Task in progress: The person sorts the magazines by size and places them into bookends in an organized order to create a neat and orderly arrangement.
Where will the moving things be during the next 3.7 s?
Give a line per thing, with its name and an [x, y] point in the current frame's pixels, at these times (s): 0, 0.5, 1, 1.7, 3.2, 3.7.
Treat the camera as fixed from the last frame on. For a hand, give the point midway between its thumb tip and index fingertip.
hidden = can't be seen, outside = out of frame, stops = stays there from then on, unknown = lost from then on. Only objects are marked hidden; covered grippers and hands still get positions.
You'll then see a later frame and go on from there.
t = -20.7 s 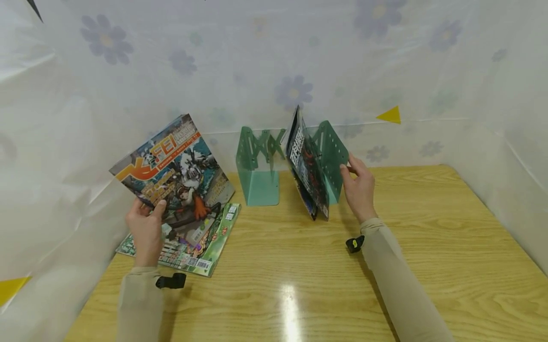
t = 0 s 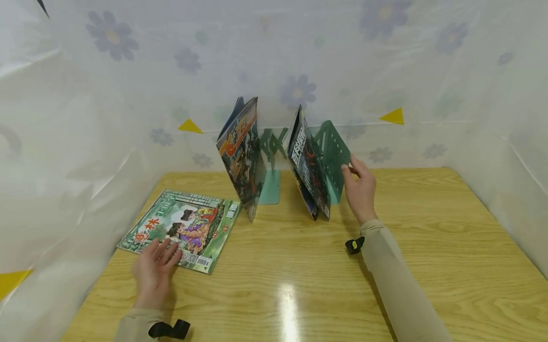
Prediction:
green magazine with cartoon girls cover: [181, 228] [181, 228] [181, 228] [184, 224] [186, 219] [186, 217]
left hand: [157, 238] [146, 245] [137, 249] [135, 242] [144, 240] [149, 237]

